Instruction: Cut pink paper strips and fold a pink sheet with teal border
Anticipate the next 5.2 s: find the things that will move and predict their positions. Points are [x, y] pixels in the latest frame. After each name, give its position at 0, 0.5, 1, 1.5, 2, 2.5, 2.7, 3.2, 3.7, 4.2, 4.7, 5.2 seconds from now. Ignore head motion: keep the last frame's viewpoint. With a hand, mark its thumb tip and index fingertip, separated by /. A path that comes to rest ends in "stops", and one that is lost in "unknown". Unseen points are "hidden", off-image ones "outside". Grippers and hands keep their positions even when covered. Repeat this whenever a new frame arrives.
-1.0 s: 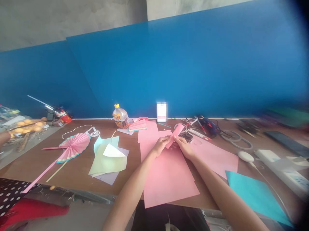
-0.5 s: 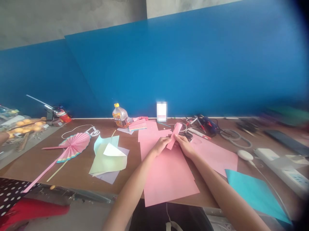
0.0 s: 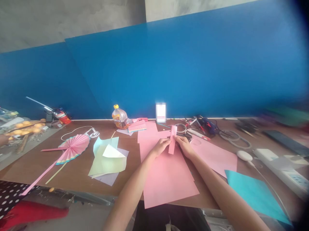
folded pink paper strip: [172, 139] [173, 143] [172, 146] [172, 150] [172, 154] [171, 155] [170, 152] [172, 138] stops
left hand: [172, 140]/[174, 144] [173, 140]/[174, 145] [171, 139]/[171, 145] [171, 140]/[170, 144] [171, 139]/[170, 142] [171, 139]/[170, 143] [173, 140]/[173, 141] [172, 140]/[172, 144] [163, 143]/[169, 140] [167, 143]/[167, 143] [172, 145]/[172, 139] [172, 141]/[170, 143]
right hand: [175, 136]/[173, 143] [174, 137]/[173, 142] [174, 138]/[175, 142] [174, 138]/[177, 143] [173, 139]/[175, 144] [174, 138]/[176, 143] [175, 136]/[178, 142] [176, 136]/[176, 135] [176, 136]/[178, 136] [174, 138]/[175, 134] [178, 136]/[180, 137] [178, 135]/[177, 133]

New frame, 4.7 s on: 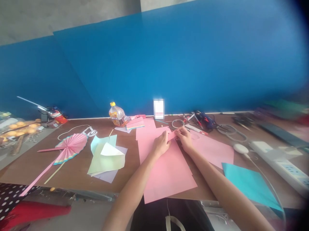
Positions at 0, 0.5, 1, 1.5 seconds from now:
right hand: [176, 132]/[178, 133] [176, 131]/[175, 129] [175, 131]/[176, 127] [172, 133]/[174, 133]

